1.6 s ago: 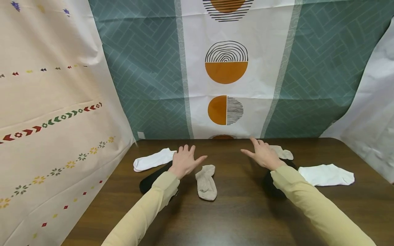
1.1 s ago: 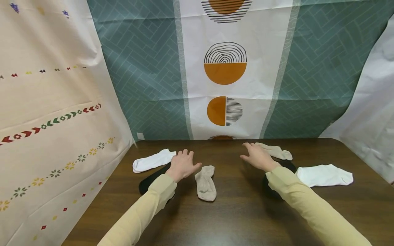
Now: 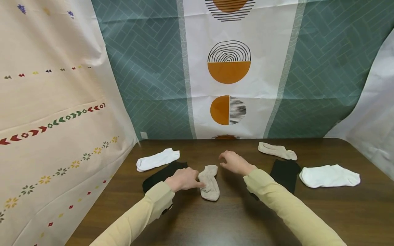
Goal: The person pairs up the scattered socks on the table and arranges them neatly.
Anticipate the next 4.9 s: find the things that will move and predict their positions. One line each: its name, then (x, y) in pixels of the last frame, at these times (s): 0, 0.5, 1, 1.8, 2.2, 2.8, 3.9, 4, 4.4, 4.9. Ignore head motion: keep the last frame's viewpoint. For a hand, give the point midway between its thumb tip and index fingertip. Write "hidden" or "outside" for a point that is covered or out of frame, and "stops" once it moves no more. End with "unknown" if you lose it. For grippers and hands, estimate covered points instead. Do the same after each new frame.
beige ankle sock: (209, 183) (209, 183) (210, 182) (212, 181) (213, 179) (214, 178) (221, 169) (222, 167) (226, 164) (229, 162)
left hand: (199, 185) (199, 185) (199, 182) (199, 184) (198, 179) (198, 184) (201, 163) (203, 162) (209, 158) (211, 154)
right hand: (218, 162) (213, 170) (217, 168) (222, 171) (226, 169) (224, 171) (233, 170) (234, 169) (238, 167) (242, 166)

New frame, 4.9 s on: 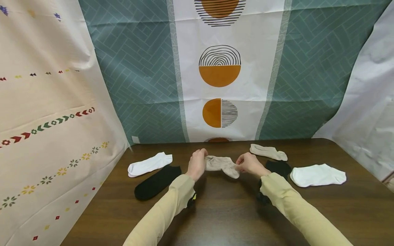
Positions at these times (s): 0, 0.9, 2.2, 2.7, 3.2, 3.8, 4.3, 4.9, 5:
left hand: (204, 157) (207, 160) (207, 164) (207, 164) (207, 159) (219, 158) (229, 159) (239, 160) (239, 160)
right hand: (235, 168) (240, 166) (240, 168) (240, 168) (241, 164) (252, 161) (262, 158) (266, 156) (266, 157)

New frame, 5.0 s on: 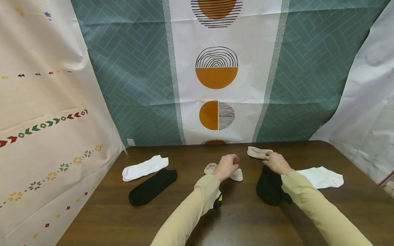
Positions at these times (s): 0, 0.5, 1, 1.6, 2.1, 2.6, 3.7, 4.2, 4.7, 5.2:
beige ankle sock: (264, 153) (264, 153) (262, 154) (255, 157) (251, 158) (247, 160) stops
left hand: (237, 163) (236, 164) (235, 164) (237, 164) (238, 165) (235, 164) (232, 160) (233, 160) (232, 159) (232, 156)
right hand: (263, 159) (260, 162) (257, 164) (252, 163) (247, 167) (249, 160) (263, 162) (263, 162) (261, 160) (260, 155)

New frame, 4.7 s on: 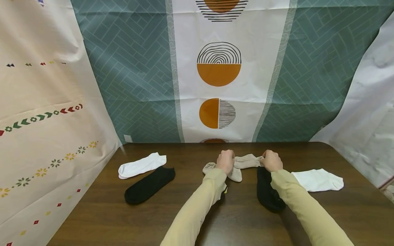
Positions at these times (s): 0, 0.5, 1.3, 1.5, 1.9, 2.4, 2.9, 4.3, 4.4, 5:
beige ankle sock: (248, 161) (248, 160) (242, 156) (240, 156) (235, 156) (231, 157) (228, 159) (224, 165) stops
left hand: (232, 159) (232, 156) (226, 150) (223, 151) (217, 150) (214, 151) (210, 153) (206, 159) stops
right hand: (261, 160) (261, 156) (256, 152) (254, 152) (249, 152) (246, 153) (243, 155) (239, 162) stops

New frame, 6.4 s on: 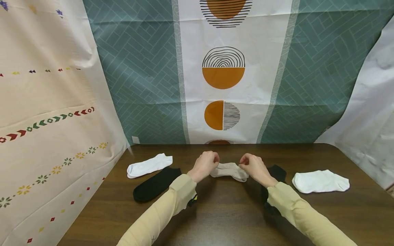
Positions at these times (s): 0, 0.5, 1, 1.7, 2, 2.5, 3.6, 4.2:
beige ankle sock: (228, 173) (228, 173) (228, 173) (228, 171) (227, 169) (226, 165) (224, 158) (224, 156)
beige ankle sock: (229, 169) (229, 169) (229, 169) (228, 167) (227, 165) (226, 162) (224, 155) (224, 153)
left hand: (216, 163) (218, 171) (218, 175) (217, 173) (217, 171) (216, 167) (216, 163) (218, 159)
right hand: (239, 165) (237, 171) (235, 175) (234, 172) (233, 170) (232, 166) (232, 159) (231, 157)

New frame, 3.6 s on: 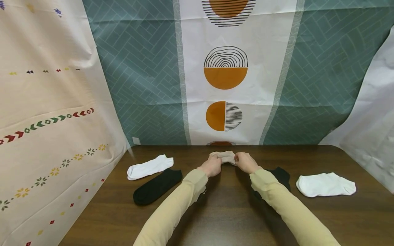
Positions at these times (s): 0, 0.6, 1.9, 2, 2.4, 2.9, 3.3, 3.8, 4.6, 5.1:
black ankle sock: (280, 180) (280, 180) (280, 180) (280, 180) (280, 180) (280, 180) (280, 180) (288, 198) (284, 201) (281, 200)
left hand: (218, 165) (219, 161) (225, 162) (228, 164) (236, 171) (248, 184) (258, 195) (268, 207) (257, 205) (254, 197)
right hand: (234, 161) (233, 159) (247, 154) (249, 154) (253, 157) (262, 163) (266, 166) (272, 170) (275, 175) (273, 175)

